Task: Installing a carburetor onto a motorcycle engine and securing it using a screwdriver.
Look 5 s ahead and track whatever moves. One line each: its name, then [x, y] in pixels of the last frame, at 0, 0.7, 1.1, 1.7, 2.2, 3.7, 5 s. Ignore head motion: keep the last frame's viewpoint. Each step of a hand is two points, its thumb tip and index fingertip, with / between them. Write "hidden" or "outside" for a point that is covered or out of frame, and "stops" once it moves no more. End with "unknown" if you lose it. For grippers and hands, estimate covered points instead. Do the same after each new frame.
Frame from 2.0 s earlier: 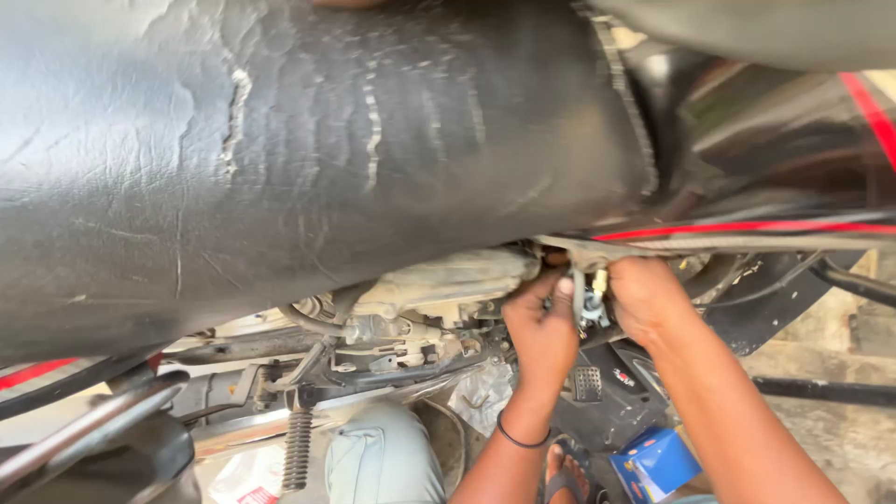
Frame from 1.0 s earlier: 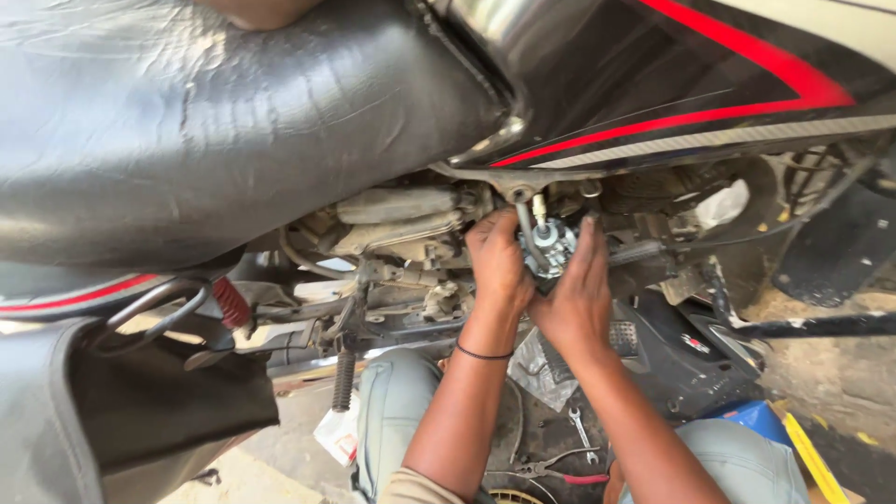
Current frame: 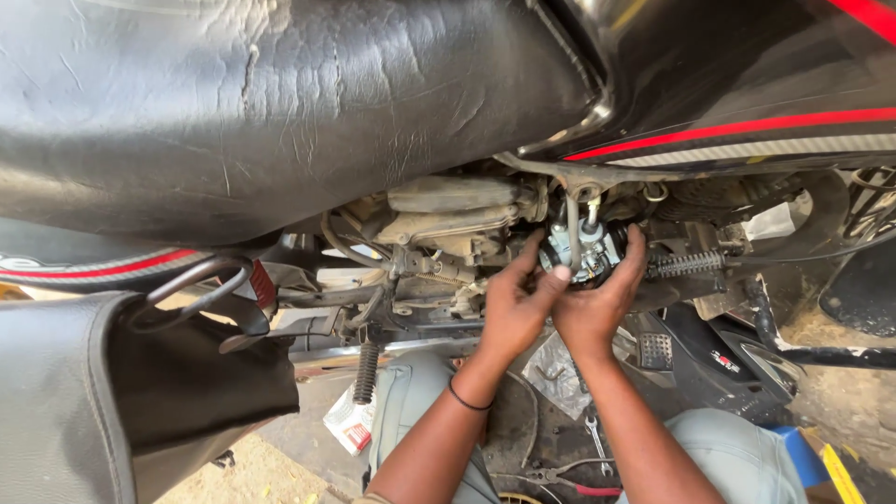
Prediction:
silver carburetor: [585, 251] [583, 248] [582, 241] [591, 238] [608, 232] [623, 221] [616, 227]
left hand: [566, 271]/[539, 233] [573, 267]/[543, 225] [572, 235]/[549, 221] [573, 218]/[567, 221] [600, 211]/[584, 183] [638, 186]/[621, 181] [626, 184]/[606, 193]
right hand: [540, 267]/[634, 231] [542, 265]/[633, 226] [557, 242]/[636, 217] [566, 236]/[645, 221] [567, 244]/[643, 217] [583, 234]/[646, 220] [560, 259]/[611, 216]

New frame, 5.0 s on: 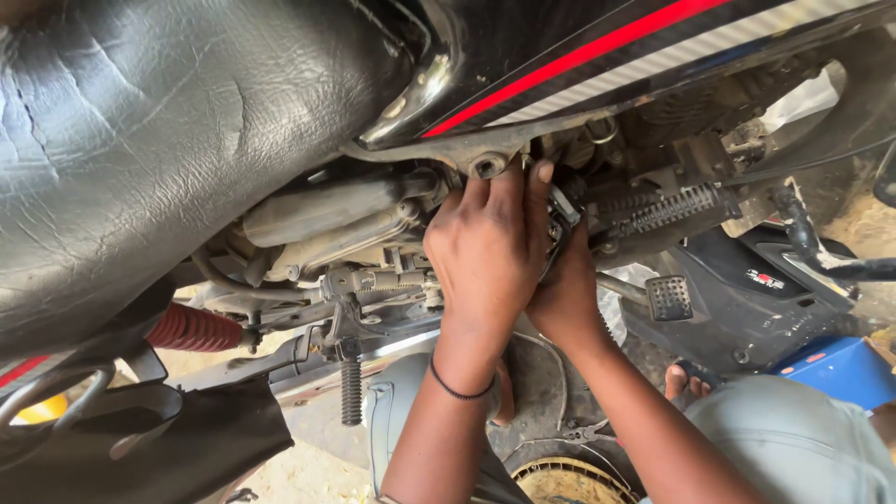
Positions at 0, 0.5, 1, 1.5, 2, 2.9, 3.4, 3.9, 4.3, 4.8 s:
silver carburetor: [552, 221] [536, 224] [525, 219] [521, 216] [554, 216] [558, 246] [519, 230] [518, 228] [551, 227] [545, 228]
left hand: [540, 171]/[519, 187] [504, 231]/[468, 178] [495, 266]/[463, 232] [478, 257]/[456, 223] [505, 252]/[531, 256] [610, 231]/[604, 197] [495, 263]/[531, 242] [530, 260]/[488, 220] [555, 262]/[498, 211] [547, 258]/[526, 230]
right hand: [497, 268]/[555, 196] [522, 234]/[545, 193] [487, 239]/[547, 201] [487, 235]/[556, 199] [540, 242]/[587, 206] [459, 313]/[496, 216] [504, 299]/[547, 231] [525, 254]/[592, 209] [642, 221]/[632, 191] [645, 151]/[627, 135]

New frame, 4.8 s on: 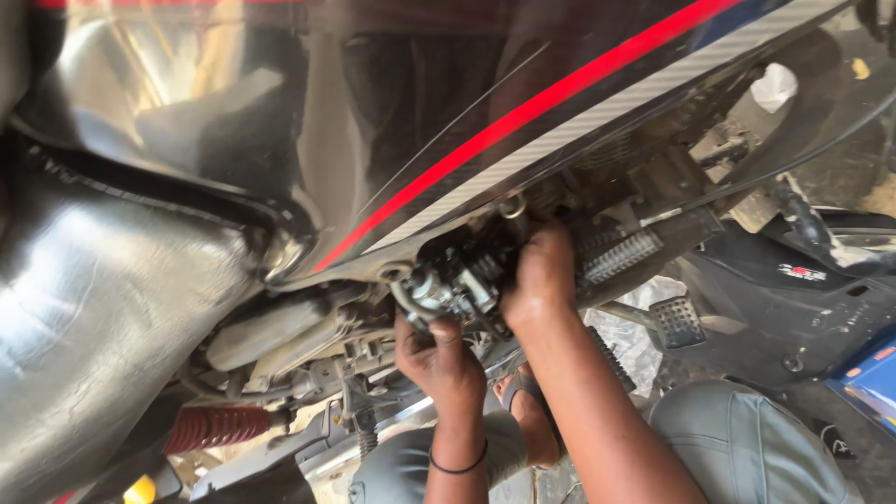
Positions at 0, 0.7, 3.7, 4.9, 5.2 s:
silver carburetor: [445, 290] [456, 274] [500, 279] [426, 295] [450, 296]
left hand: [436, 317]/[433, 294] [466, 297]/[432, 298] [420, 344]/[412, 313] [432, 316]/[442, 304] [424, 340]/[413, 309]
right hand: [518, 209]/[496, 202] [528, 237]/[522, 202] [610, 198]/[604, 150] [417, 341]/[445, 273] [480, 307]/[516, 256]

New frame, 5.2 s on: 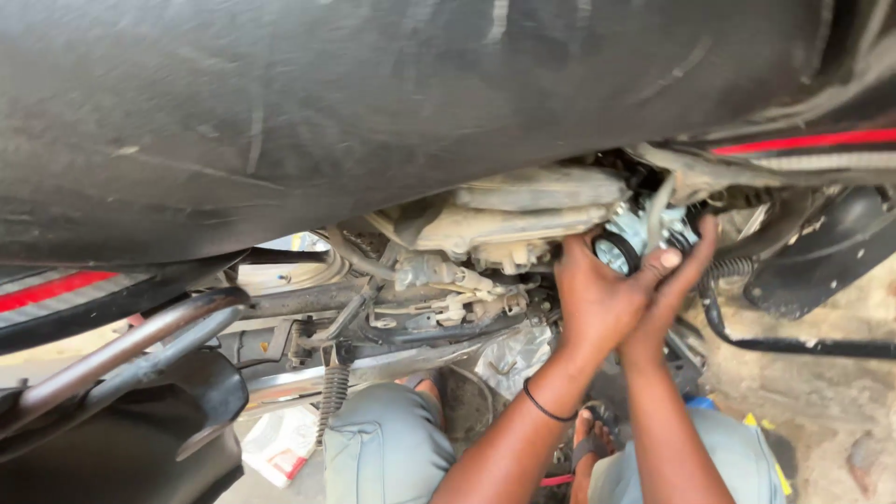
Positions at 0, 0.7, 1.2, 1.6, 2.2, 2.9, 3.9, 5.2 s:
silver carburetor: [644, 235] [716, 244] [734, 244] [741, 237] [746, 225] [711, 230] [692, 228] [671, 219]
left hand: [672, 256]/[629, 230] [718, 258]/[770, 216] [679, 251]/[718, 220] [681, 244]/[704, 229] [655, 258]/[705, 228] [700, 271]/[666, 229] [712, 258]/[628, 222] [711, 236]/[680, 220]
right hand: [631, 259]/[695, 229] [670, 279]/[762, 235] [680, 276]/[785, 219] [686, 263]/[780, 210] [718, 254]/[772, 203] [765, 244]/[750, 202] [765, 238]/[746, 204] [681, 238]/[683, 211]

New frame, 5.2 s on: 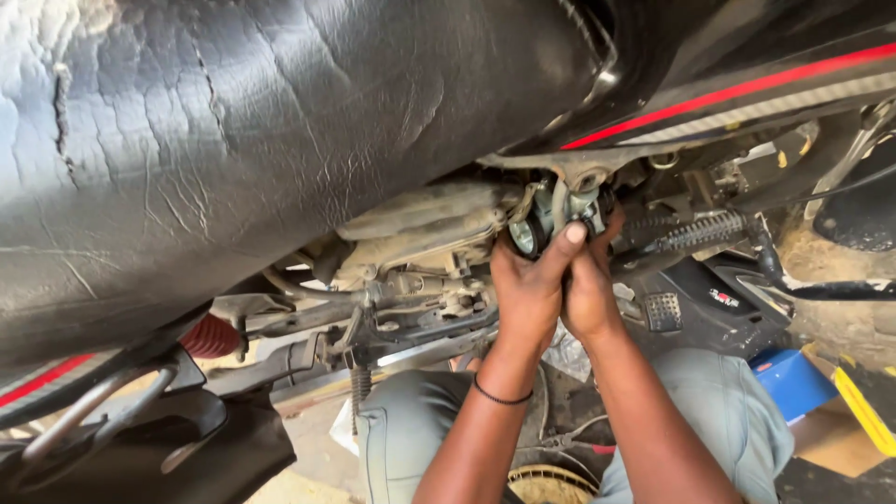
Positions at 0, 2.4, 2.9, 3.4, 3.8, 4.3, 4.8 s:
silver carburetor: [560, 214] hidden [487, 169] [468, 193] [465, 206] stops
left hand: [577, 233]/[564, 215] [350, 190]/[359, 181] [525, 185]/[450, 172] [507, 211]/[445, 189] [505, 220]/[444, 202] [505, 224]/[443, 204] [505, 229]/[451, 207]
right hand: [576, 231]/[592, 196] outside outside [686, 390]/[678, 350] [672, 409]/[667, 356] [634, 423]/[626, 362] [603, 411]/[598, 352]

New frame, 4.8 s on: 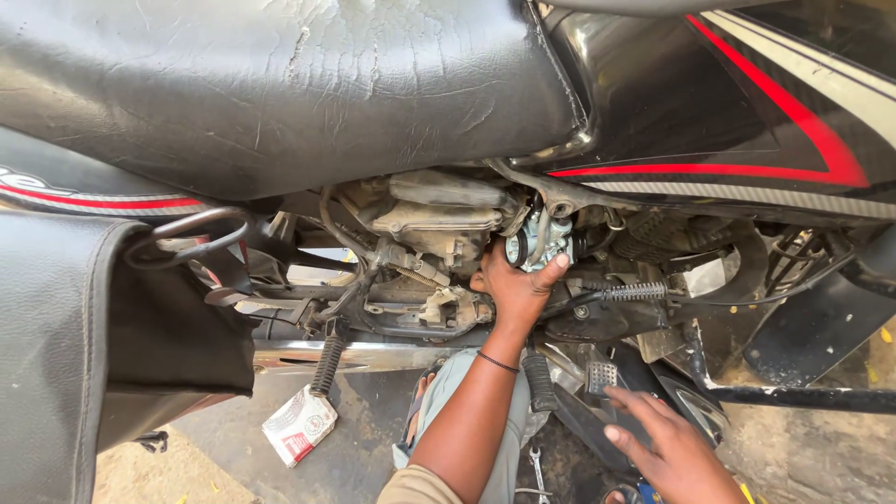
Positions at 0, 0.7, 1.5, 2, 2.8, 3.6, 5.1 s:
silver carburetor: [542, 241] [543, 244] [543, 253] [524, 250] [558, 218] [554, 225] [542, 234]
green-handled screwdriver with yellow shaft: hidden hidden [649, 81] [597, 334] [599, 378] [597, 402] [577, 418]
left hand: [571, 261]/[523, 238] [572, 264]/[520, 240] [570, 268]/[520, 243] [554, 246]/[518, 243] [557, 235]/[526, 223] [554, 228]/[525, 237] [546, 360]/[523, 373]
right hand: [608, 430]/[609, 386] [590, 408]/[589, 368] [607, 342]/[632, 276] [657, 383]/[660, 324] [708, 397]/[674, 364] [692, 401]/[672, 367] [677, 409]/[649, 385]

